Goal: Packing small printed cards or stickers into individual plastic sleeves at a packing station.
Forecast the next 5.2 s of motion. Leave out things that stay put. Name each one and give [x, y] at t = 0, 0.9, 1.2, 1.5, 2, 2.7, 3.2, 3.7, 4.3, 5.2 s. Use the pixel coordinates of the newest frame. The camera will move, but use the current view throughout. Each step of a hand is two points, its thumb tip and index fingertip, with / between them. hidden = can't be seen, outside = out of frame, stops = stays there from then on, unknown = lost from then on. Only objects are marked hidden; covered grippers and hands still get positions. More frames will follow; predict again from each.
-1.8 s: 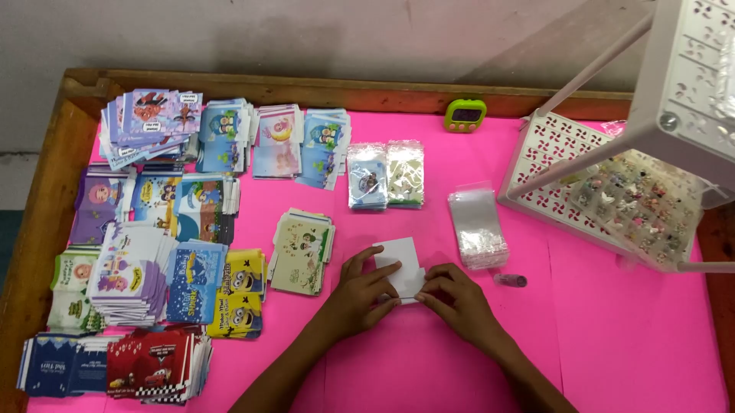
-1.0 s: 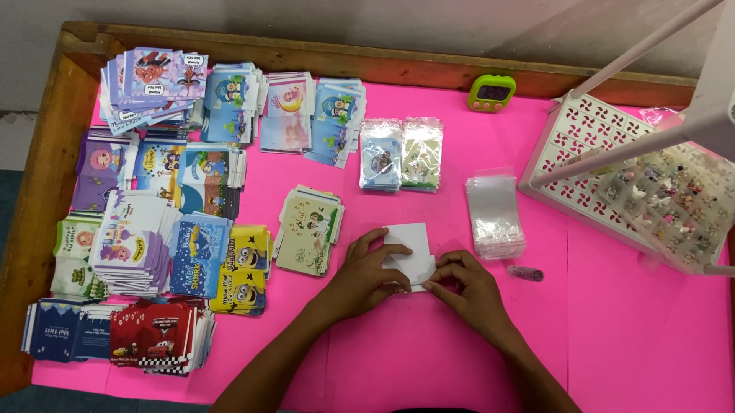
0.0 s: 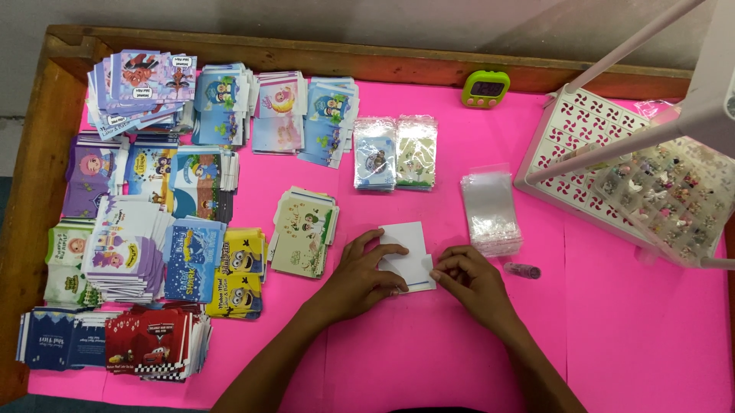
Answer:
left hand: [396, 292]/[403, 289] [395, 292]/[403, 289] [393, 292]/[403, 290] [391, 294]/[401, 290] [387, 295]/[401, 289] [384, 297]/[399, 288] [386, 295]/[399, 285] [384, 293]/[400, 284] [385, 294]/[403, 262] [385, 295]/[403, 262]
right hand: [434, 276]/[437, 272] [429, 285]/[435, 274] [427, 286]/[434, 276] [430, 290]/[437, 278] [442, 279]/[443, 267] [394, 299]/[405, 322] [415, 295]/[423, 318] [439, 291]/[448, 313] [400, 295]/[406, 317] [409, 293]/[418, 315]

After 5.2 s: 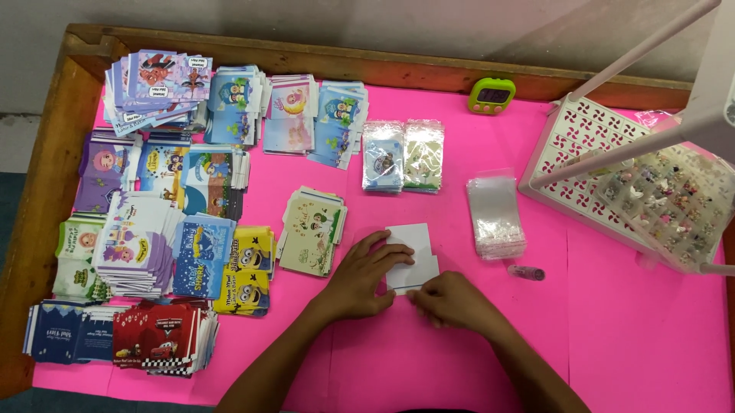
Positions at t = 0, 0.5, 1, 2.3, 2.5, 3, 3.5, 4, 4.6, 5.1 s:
pale green printed paper envelope with white inside: [413, 257] [412, 257] [413, 261] [412, 284] [413, 284] [412, 285] [413, 285] [404, 281] stops
left hand: [390, 295]/[408, 263] [388, 295]/[413, 263] [416, 289]/[411, 259] [408, 271]/[415, 258] [412, 275]/[415, 259] [413, 276]/[417, 260] [400, 274]/[415, 260] [401, 284]/[413, 262] [403, 287]/[410, 268] [417, 284]/[412, 269]
right hand: [414, 294]/[422, 316] [435, 293]/[442, 314] [430, 267]/[437, 247] [427, 276]/[430, 256] [442, 278]/[432, 256] [447, 280]/[433, 264] [448, 279]/[433, 257] [448, 275]/[439, 254] [412, 256]/[425, 277] [416, 258]/[431, 277]

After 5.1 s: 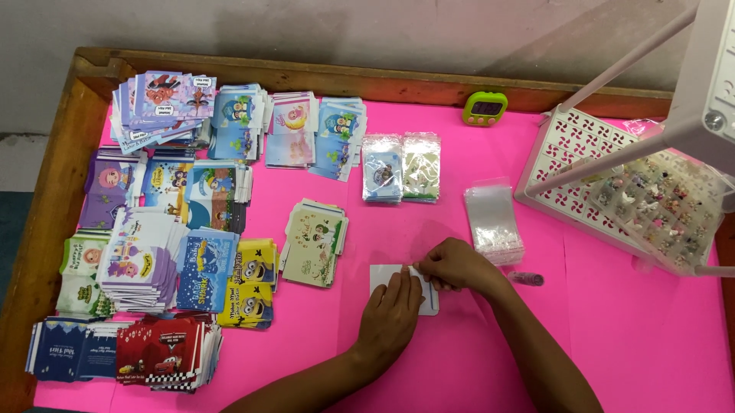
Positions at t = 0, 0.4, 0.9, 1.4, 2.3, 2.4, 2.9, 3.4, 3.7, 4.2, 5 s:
pale green printed paper envelope with white inside: [404, 288] [403, 288] [405, 289] [425, 293] [418, 315] [419, 315] [413, 325] [421, 308] [424, 307] [423, 310] [422, 312]
left hand: [420, 292]/[414, 277] [429, 298]/[414, 270] [430, 299]/[417, 269] [432, 298]/[413, 272] [414, 286]/[413, 285] [413, 286]/[412, 284] [415, 287]/[407, 290] [409, 298]/[402, 295] [408, 298]/[402, 294] [415, 287]/[413, 287] [409, 303]/[403, 299]
right hand: [418, 266]/[433, 284] [422, 267]/[438, 286] [442, 272]/[450, 291] [431, 274]/[431, 260] [426, 275]/[418, 279] [422, 277]/[418, 276] [418, 285]/[417, 287] [434, 271]/[431, 278] [437, 269]/[433, 274] [432, 273]/[424, 265] [426, 277]/[425, 284]

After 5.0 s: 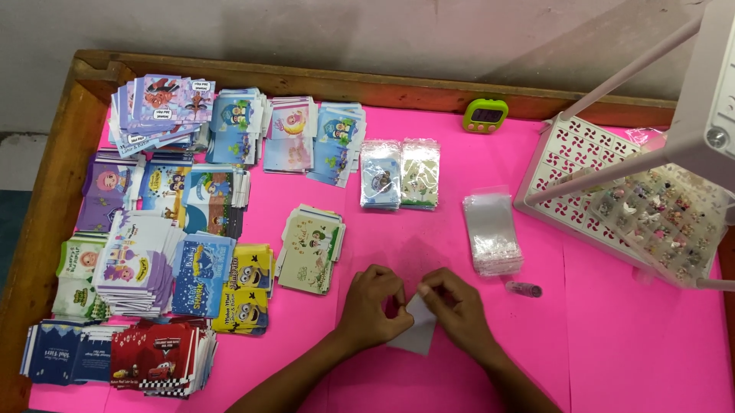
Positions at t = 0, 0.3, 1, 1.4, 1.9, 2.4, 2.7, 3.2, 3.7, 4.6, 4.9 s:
pale green printed paper envelope with white inside: [416, 324] [423, 318] [412, 326] [409, 314] [409, 325] [405, 311] [399, 284] [414, 271] [423, 268] stops
left hand: [403, 314]/[397, 309] [406, 311]/[407, 303] [408, 289]/[405, 291] [397, 280]/[391, 287] [406, 288]/[402, 294] [393, 276]/[388, 285] [371, 254]/[374, 260] [395, 277]/[389, 247] [395, 277]/[402, 259] [404, 286]/[397, 264] [404, 286]/[400, 272]
right hand: [420, 288]/[420, 294] [430, 281]/[431, 288] [419, 294]/[413, 295] [435, 289]/[431, 291] [423, 293]/[415, 285] [439, 285]/[433, 284] [429, 289]/[426, 272] [431, 290]/[423, 280] [433, 278]/[436, 273] [431, 276]/[455, 261] [432, 276]/[454, 259]

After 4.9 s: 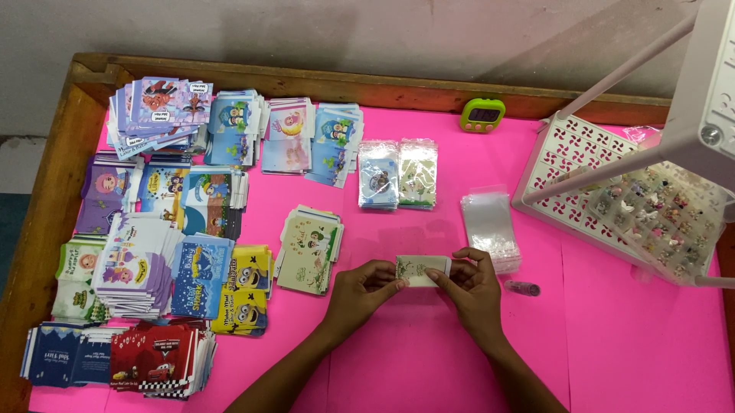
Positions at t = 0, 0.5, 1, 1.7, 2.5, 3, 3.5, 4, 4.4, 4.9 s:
left hand: [403, 286]/[399, 271] [403, 287]/[396, 281] [406, 290]/[402, 278] [404, 290]/[401, 274] [403, 288]/[399, 275] [400, 285]/[396, 275] [401, 287]/[398, 276] [409, 291]/[397, 285] [410, 294]/[400, 286] [406, 295]/[402, 275]
right hand: [431, 275]/[453, 259] [420, 288]/[439, 254] [423, 284]/[442, 255] [422, 285]/[440, 254] [422, 285]/[438, 257] [428, 280]/[424, 257] [427, 279]/[426, 255] [419, 297]/[429, 248] [416, 294]/[424, 259] [426, 288]/[436, 254]

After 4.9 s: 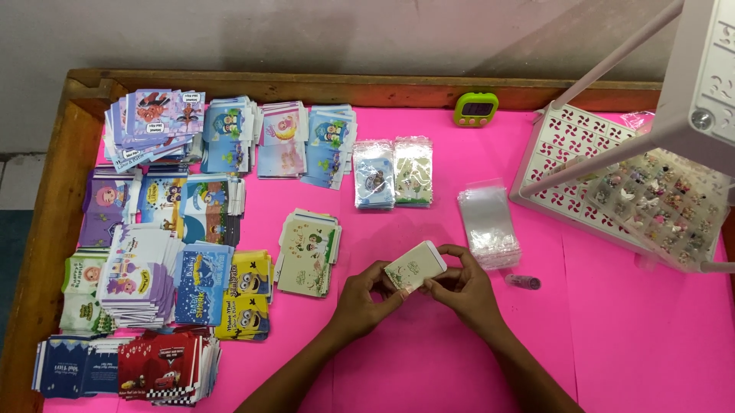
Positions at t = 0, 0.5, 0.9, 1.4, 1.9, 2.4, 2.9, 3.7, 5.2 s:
pale green printed paper envelope with white inside: [415, 267] [413, 269] [411, 269] [416, 292] [412, 302] [413, 306] [408, 298] [408, 285] [422, 277]
left hand: [405, 294]/[400, 274] [406, 286]/[396, 291] [402, 286]/[395, 291] [389, 272]/[396, 262] [403, 284]/[404, 279] [407, 286]/[407, 280] [395, 277]/[397, 278] [389, 270]/[390, 268] [400, 284]/[398, 282]
right hand: [426, 286]/[435, 251] [428, 283]/[436, 250] [450, 266]/[458, 238] [430, 281]/[433, 252] [417, 287]/[421, 257] [413, 288]/[421, 255] [417, 287]/[426, 257] [412, 288]/[415, 275] [459, 261]/[463, 239]

